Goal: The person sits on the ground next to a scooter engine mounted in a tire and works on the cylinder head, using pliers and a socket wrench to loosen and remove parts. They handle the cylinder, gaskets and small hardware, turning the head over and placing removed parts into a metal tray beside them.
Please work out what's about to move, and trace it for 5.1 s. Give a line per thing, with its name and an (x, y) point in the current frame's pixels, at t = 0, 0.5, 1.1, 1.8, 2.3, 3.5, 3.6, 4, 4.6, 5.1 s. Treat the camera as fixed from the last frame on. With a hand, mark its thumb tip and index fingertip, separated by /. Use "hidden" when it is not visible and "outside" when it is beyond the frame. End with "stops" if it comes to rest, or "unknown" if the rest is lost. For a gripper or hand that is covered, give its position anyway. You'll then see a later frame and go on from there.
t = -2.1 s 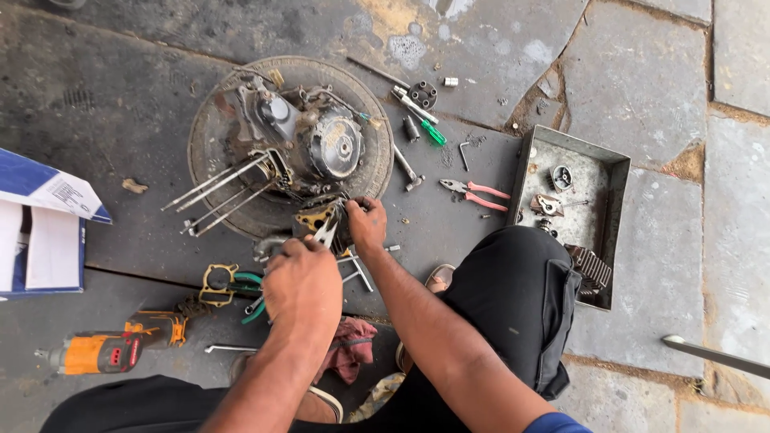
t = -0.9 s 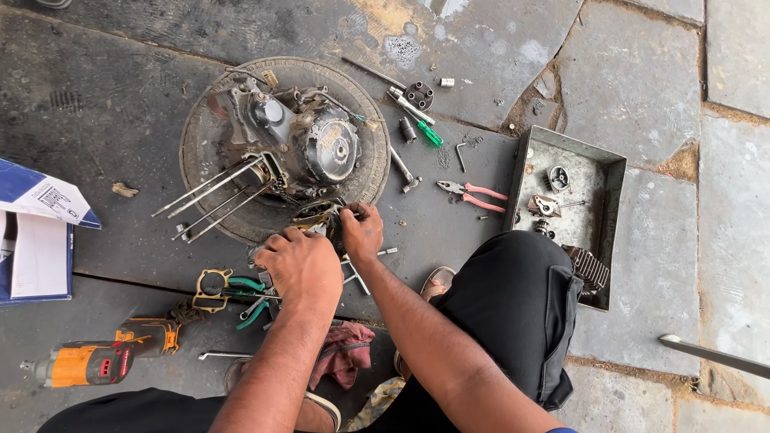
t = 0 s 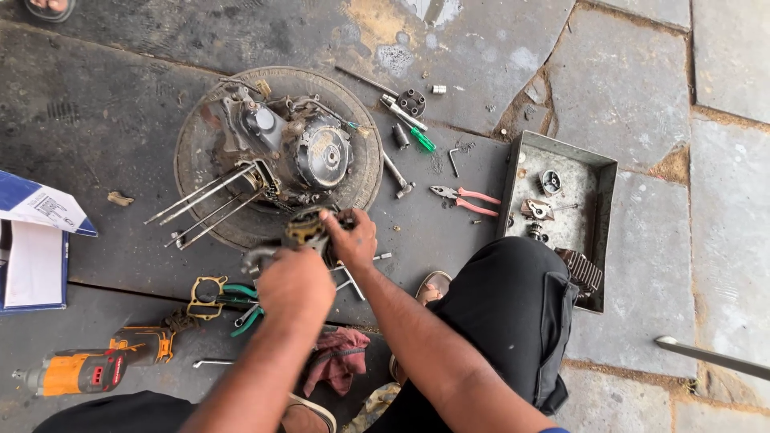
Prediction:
cylinder head with yellow gasket: (310, 232) (315, 232) (319, 228) (315, 227) (319, 232) (329, 225) (328, 225) (327, 223) (317, 219) (318, 221)
long-nose pliers with black and yellow handles: hidden (297, 245) (314, 230) (296, 239) (282, 246) hidden hidden hidden hidden hidden
left hand: (318, 276)/(299, 263) (293, 279)/(274, 247) (313, 270)/(291, 233) (320, 253)/(308, 257) (269, 285)/(252, 248) (314, 237)/(306, 209) (316, 235)/(307, 207) (309, 234)/(297, 217) (315, 241)/(303, 238) (322, 245)/(304, 249)
right hand: (322, 213)/(341, 219) (330, 203)/(342, 216) (328, 205)/(344, 218) (328, 207)/(344, 218) (336, 202)/(345, 215) (333, 201)/(348, 212) stops

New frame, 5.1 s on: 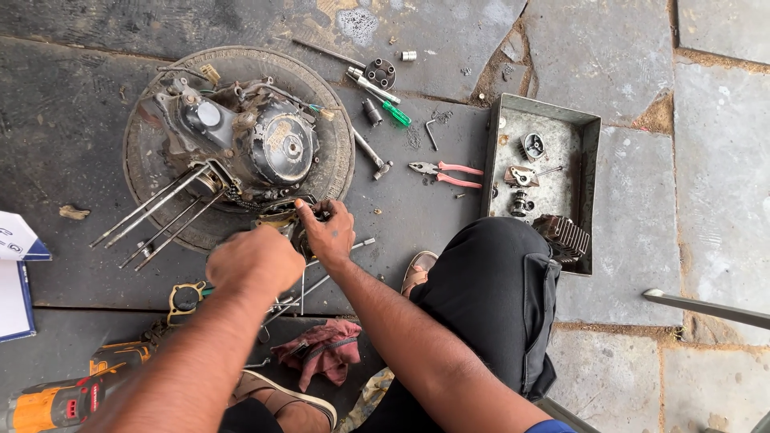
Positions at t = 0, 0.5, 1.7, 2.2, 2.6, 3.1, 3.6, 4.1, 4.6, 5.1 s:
cylinder head with yellow gasket: (286, 223) (290, 233) (301, 230) (308, 231) (310, 232) (305, 232) (310, 250) (317, 247) (325, 266) (343, 261)
long-nose pliers with black and yellow handles: hidden (250, 236) (273, 232) (274, 233) (278, 233) (270, 249) (270, 265) (277, 262) (385, 226) (483, 202)
steel rocker shaft pin: hidden hidden (267, 183) (270, 183) (274, 185) (253, 205) (249, 226) (266, 218) (423, 188) (506, 188)
left hand: (289, 255)/(270, 260) (226, 272)/(206, 242) (292, 261)/(256, 246) (296, 262)/(257, 245) (299, 265)/(260, 247) (299, 268)/(256, 260) (308, 283)/(261, 278) (315, 288)/(262, 279) (369, 259)/(369, 219) (463, 222)/(472, 190)
right hand: (296, 204)/(315, 215) (300, 202)/(317, 213) (322, 211)/(328, 209) (327, 213)/(331, 213) (326, 211)/(330, 210) (329, 217)/(334, 216) (310, 249)/(342, 234) (320, 247)/(340, 229) (343, 261)/(348, 242) (358, 262)/(352, 251)

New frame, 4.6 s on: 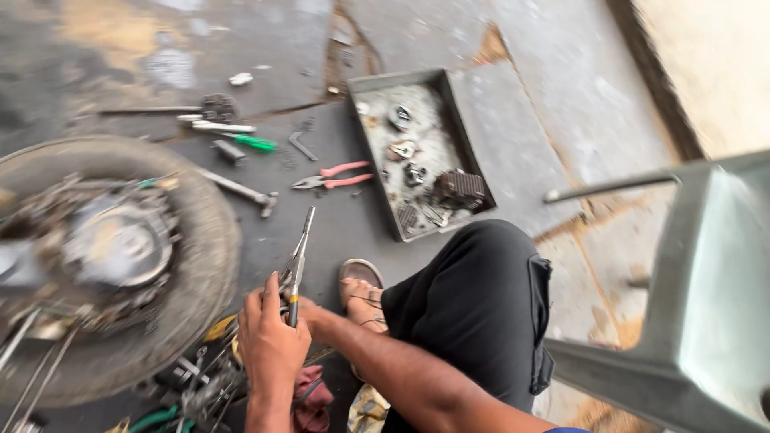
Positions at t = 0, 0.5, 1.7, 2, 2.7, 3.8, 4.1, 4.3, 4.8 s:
cylinder head with yellow gasket: (259, 337) (273, 324) (201, 378) (209, 359) (204, 360) (197, 373) stops
long-nose pliers with black and yellow handles: (294, 272) (374, 199) outside outside (193, 423) (178, 432) (194, 431) outside outside
steel rocker shaft pin: (310, 216) (389, 174) hidden hidden hidden hidden hidden hidden hidden
steel rocker shaft pin: hidden hidden hidden hidden hidden hidden (182, 408) (179, 406) outside
left hand: (294, 312)/(272, 274) (368, 224)/(361, 190) outside outside outside outside outside outside outside
right hand: (274, 322)/(271, 299) (288, 316)/(278, 308) (199, 360)/(212, 373) (216, 330)/(218, 364) (204, 334)/(210, 360) (197, 354)/(222, 346) (201, 348)/(213, 349) stops

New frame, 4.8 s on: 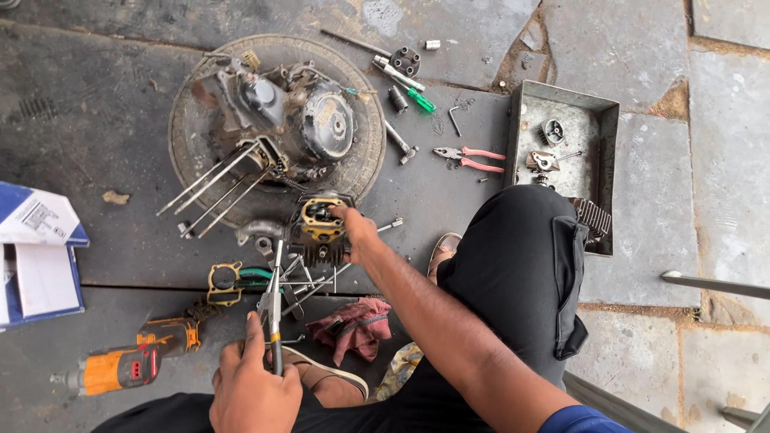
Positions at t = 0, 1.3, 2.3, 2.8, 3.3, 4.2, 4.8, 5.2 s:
cylinder head with yellow gasket: (320, 227) (314, 238) (317, 256) (325, 237) (329, 227) (327, 230) (326, 232) (336, 249)
long-nose pliers with black and yellow handles: (271, 303) (533, 128) (290, 333) (290, 333) (290, 333) (290, 333) hidden hidden
left hand: (290, 367)/(253, 315) (471, 190)/(477, 163) (269, 259)/(241, 252) (311, 313)/(304, 303) (313, 293)/(295, 292) (276, 277)/(272, 265) (325, 297)/(314, 303) (349, 294)/(346, 309)
right hand: (333, 210)/(336, 220) (327, 234)/(330, 244) (322, 243)/(331, 234) (329, 252)/(318, 162) (341, 216)/(346, 180) (361, 204)/(351, 207) (361, 217)/(353, 214) (384, 200)/(375, 200)

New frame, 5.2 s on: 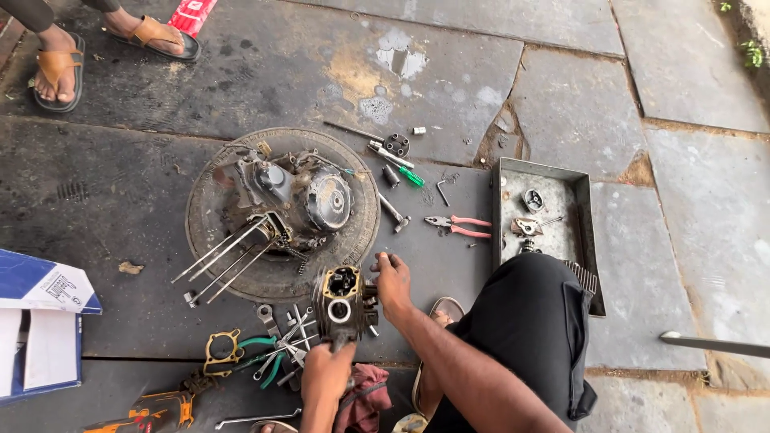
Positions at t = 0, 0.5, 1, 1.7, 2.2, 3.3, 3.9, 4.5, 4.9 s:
cylinder head with yellow gasket: (342, 301) (309, 278) (317, 292) (320, 298) (318, 301) (312, 295) (318, 292) stops
left hand: (355, 343)/(354, 359) (332, 339)/(319, 347) (333, 347)/(317, 354) (330, 350)/(316, 356) (332, 351)/(317, 354) (331, 344)/(318, 347) stops
right hand: (383, 253)/(375, 255) (362, 245)/(359, 243) (335, 273)/(330, 264) (320, 267)/(326, 260) (315, 265)/(320, 265) (330, 288)/(310, 289) (328, 238)/(328, 238) (328, 292)/(341, 295) (320, 287)/(332, 296)

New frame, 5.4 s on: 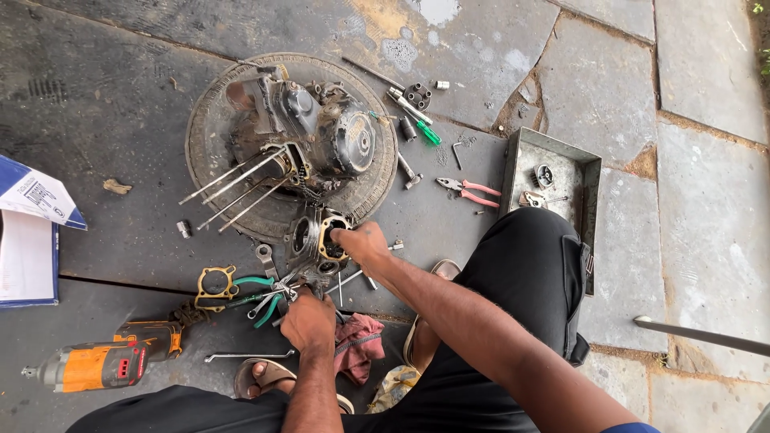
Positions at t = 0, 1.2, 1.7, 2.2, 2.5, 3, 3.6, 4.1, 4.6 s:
cylinder head with yellow gasket: (322, 243) (309, 241) (278, 241) (226, 250) (280, 243) (292, 247) (296, 234) (287, 250) (295, 247)
small metal rocker arms: hidden (365, 197) (419, 174) (513, 191) (516, 224) (516, 224) hidden hidden hidden
left hand: (327, 297)/(311, 297) (321, 286)/(308, 290) (311, 292)/(303, 297) (301, 325)/(293, 329) (299, 292)/(288, 301) (305, 295)/(291, 300) (317, 289)/(301, 297) (308, 306)/(295, 307) (325, 299)/(309, 297)
right hand: (334, 235)/(345, 248) (394, 162)/(362, 169) (452, 123)/(413, 143) (511, 177)/(512, 179) (499, 135)/(507, 131) (373, 259)/(367, 217) (340, 275)/(338, 236) (335, 261)/(335, 235) (290, 271)/(325, 218)

